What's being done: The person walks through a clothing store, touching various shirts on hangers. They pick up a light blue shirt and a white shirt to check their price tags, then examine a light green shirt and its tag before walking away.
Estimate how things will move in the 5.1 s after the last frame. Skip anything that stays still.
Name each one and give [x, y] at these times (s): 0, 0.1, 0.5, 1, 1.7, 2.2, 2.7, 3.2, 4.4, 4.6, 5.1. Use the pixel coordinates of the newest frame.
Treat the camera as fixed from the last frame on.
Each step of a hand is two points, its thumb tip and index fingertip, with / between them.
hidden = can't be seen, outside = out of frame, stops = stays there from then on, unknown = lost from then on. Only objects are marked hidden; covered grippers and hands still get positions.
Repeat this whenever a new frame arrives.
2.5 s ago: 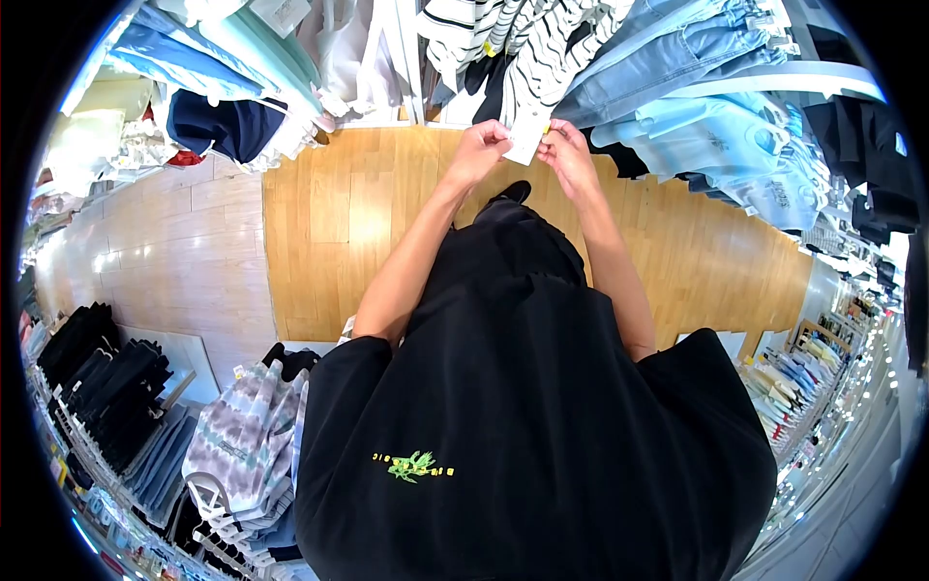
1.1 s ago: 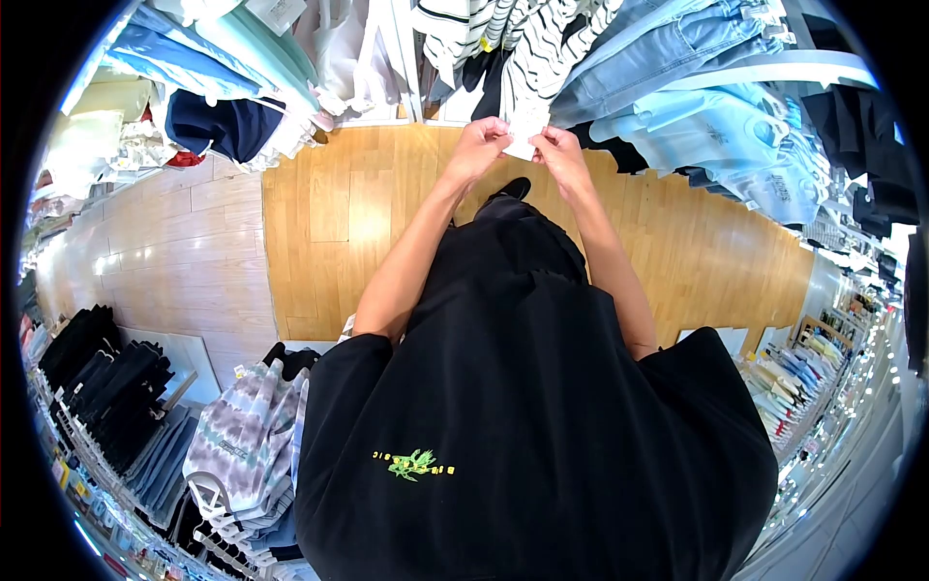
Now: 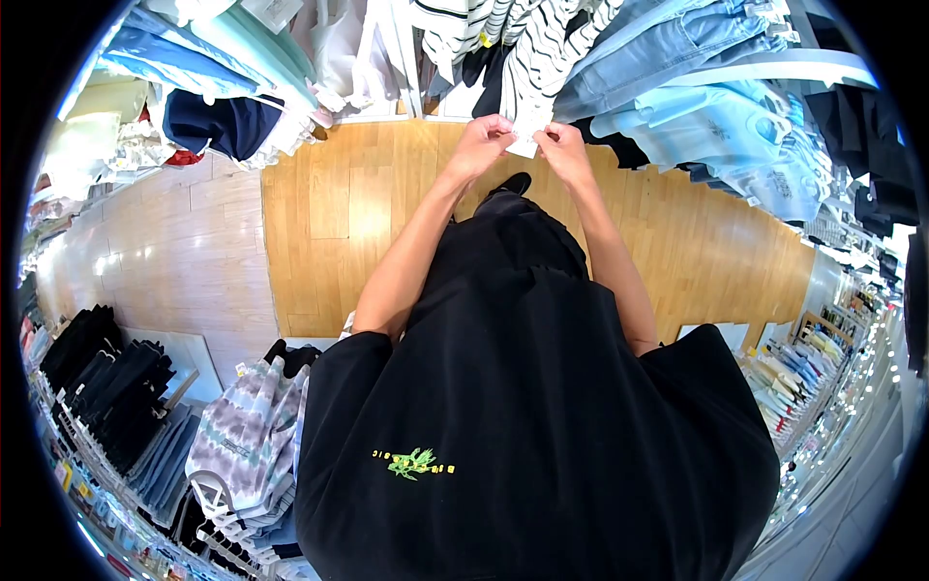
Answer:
white shirt with black stripes: [543, 55] [542, 55] [539, 50] [611, 26] stops
white striped shirt with lettering: [447, 22] [447, 22] [447, 22] outside outside outside outside [477, 2] outside stops
light blue T-shirt: [687, 128] [687, 128] [687, 128] [687, 128] [687, 128] [687, 128] [687, 128] [687, 128] [687, 128] [687, 128] [714, 133]
left hand: [517, 136]/[516, 135] [516, 135]/[516, 135] [513, 134]/[515, 132] [459, 23]/[416, 8] [613, 81]/[597, 78] [485, 74]/[483, 91] [466, 78]/[482, 90] [465, 113]/[463, 120] [599, 235]/[593, 236] [622, 261]/[616, 263] [669, 140]/[651, 128]
right hand: [532, 134]/[530, 136] [532, 133]/[529, 135] [537, 130]/[535, 134] [572, 123]/[566, 126] [519, 43]/[544, 26] [556, 0]/outside [546, 16]/[522, 8] [507, 47]/[506, 46] [600, 306]/[594, 307] [588, 327]/[583, 327] [618, 317]/[612, 313]

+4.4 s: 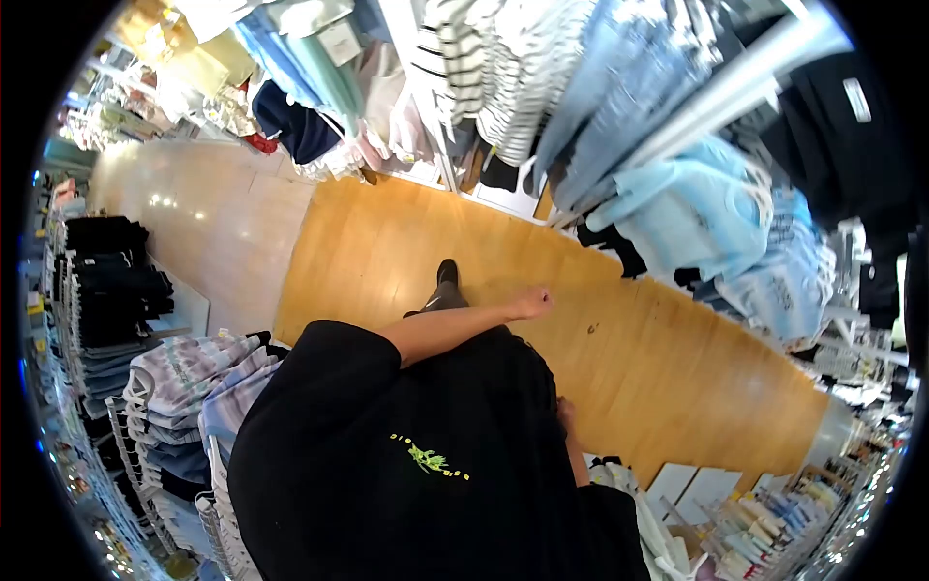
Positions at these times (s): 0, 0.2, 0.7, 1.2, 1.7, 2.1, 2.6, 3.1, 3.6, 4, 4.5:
left hand: [550, 301]/[546, 304] [574, 338]/[569, 340] [639, 218]/[623, 207] [640, 203]/[628, 195] [624, 198]/[613, 193] [615, 189]/[601, 186] [584, 202]/[581, 205] [666, 312]/[659, 312] [681, 467]/[679, 462] [665, 495]/[661, 491] [660, 498]/[655, 494]
right hand: [557, 396]/[550, 396] [545, 422]/[539, 420] [575, 414]/[570, 409] [568, 424]/[562, 420] [556, 400]/[550, 396] [552, 392]/[544, 393] [591, 434]/[584, 434] [637, 511]/[629, 505] [659, 497]/[649, 494] [666, 492]/[663, 490] [652, 499]/[647, 495]

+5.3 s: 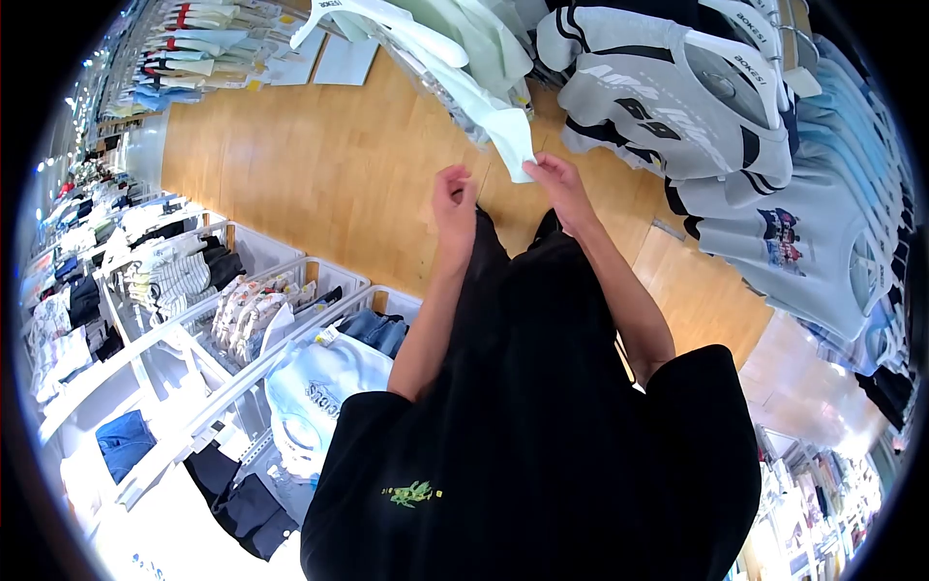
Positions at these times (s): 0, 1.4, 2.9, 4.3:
light green printed T-shirt: [453, 70] [461, 89] [459, 86] [469, 102]
left hand: [471, 180]/[462, 170] [482, 178]/[480, 181] [442, 188]/[440, 193] [503, 202]/[495, 205]
right hand: [527, 166]/[524, 169] [464, 185]/[458, 179] [466, 161]/[476, 178] [486, 161]/[479, 137]

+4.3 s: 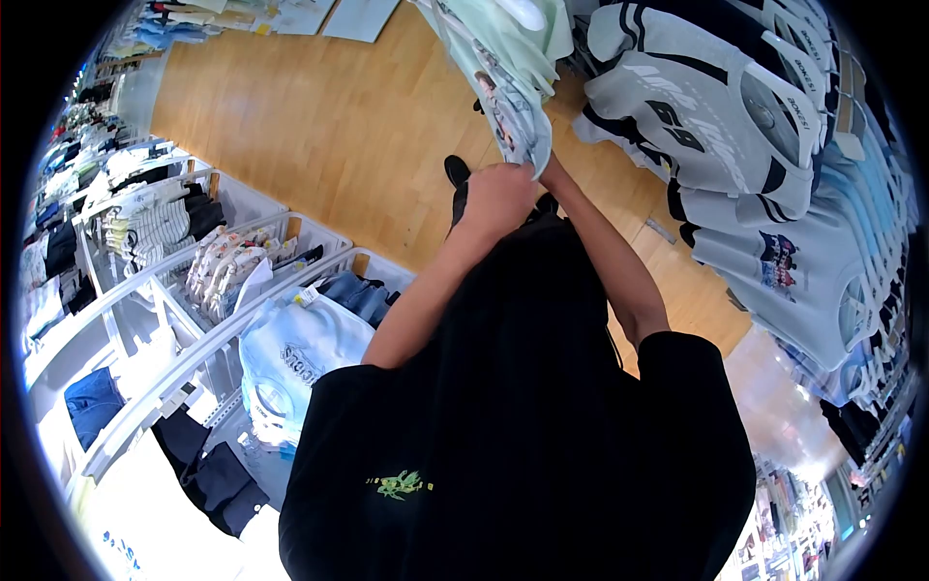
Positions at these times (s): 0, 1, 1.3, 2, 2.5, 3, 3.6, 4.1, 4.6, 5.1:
light green printed T-shirt: [505, 73] [483, 87] [485, 77] [480, 75] [479, 66] [486, 50] [476, 52] [485, 51] [490, 64] [495, 67]
left hand: [530, 181]/[520, 182] [544, 175]/[541, 165] [516, 157]/[511, 131] [502, 121]/[491, 102] [499, 124]/[489, 106] [498, 135]/[504, 126] [465, 106]/[500, 89] [474, 114]/[509, 101] [478, 122]/[516, 117] [486, 126]/[525, 126]
right hand: [512, 135]/[507, 110] [517, 116]/[484, 104] [517, 115]/[484, 103] [512, 117]/[477, 107] [510, 115]/[475, 107] [514, 105]/[477, 104] [523, 108]/[490, 99] [529, 121]/[501, 103] [527, 103]/[520, 117] [539, 94]/[503, 101]

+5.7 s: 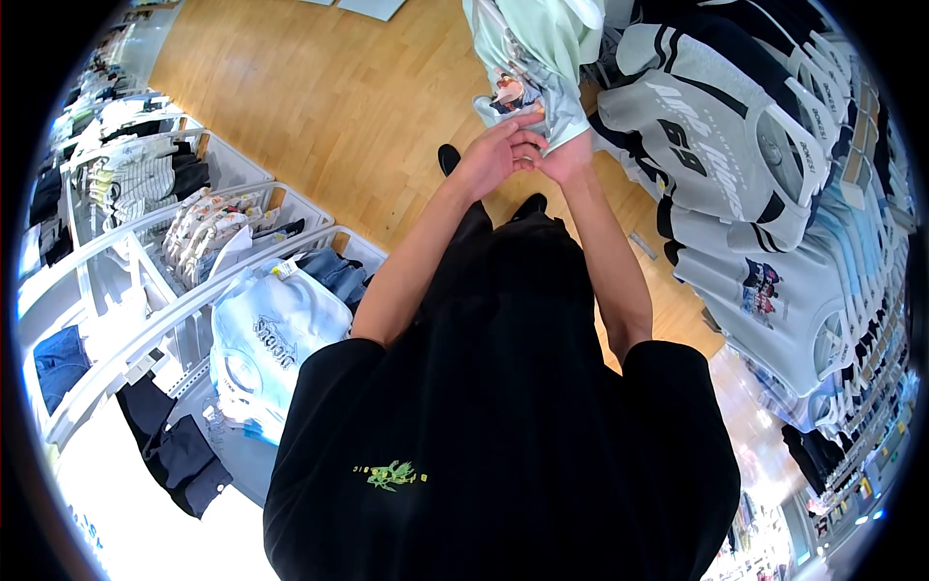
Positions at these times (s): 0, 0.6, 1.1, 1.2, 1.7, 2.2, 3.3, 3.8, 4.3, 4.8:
left hand: [515, 121]/[544, 120] [518, 131]/[525, 132] [512, 128]/[521, 135] [503, 125]/[513, 131] [520, 129]/[522, 138] [512, 135]/[519, 145] [509, 145]/[508, 152] [488, 128]/[491, 135] [487, 132]/[498, 134] [505, 143]/[514, 135]
right hand: [570, 94]/[528, 85] [554, 98]/[521, 85] [544, 120]/[515, 115] [547, 115]/[516, 110] [559, 113]/[525, 106] [562, 111]/[531, 102] [544, 124]/[524, 130] [518, 160]/[512, 152] [528, 142]/[520, 140] [540, 133]/[529, 128]

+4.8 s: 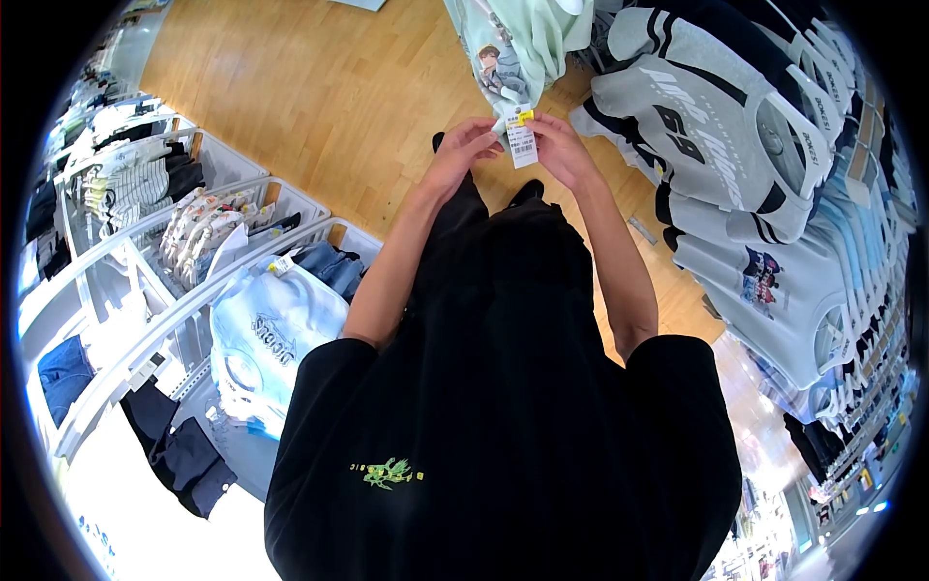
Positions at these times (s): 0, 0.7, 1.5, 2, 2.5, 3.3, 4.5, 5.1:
left hand: [492, 134]/[502, 126] [494, 129]/[491, 132] [493, 128]/[499, 137] [483, 128]/[491, 138] [480, 128]/[489, 136] [486, 135]/[493, 139] [484, 134]/[490, 137] [483, 130]/[484, 140]
right hand: [529, 122]/[518, 117] [527, 121]/[517, 118] [532, 117]/[525, 119] [529, 127]/[518, 130] [524, 142]/[514, 143] [512, 150]/[497, 145] [512, 150]/[496, 141] [519, 152]/[506, 149]

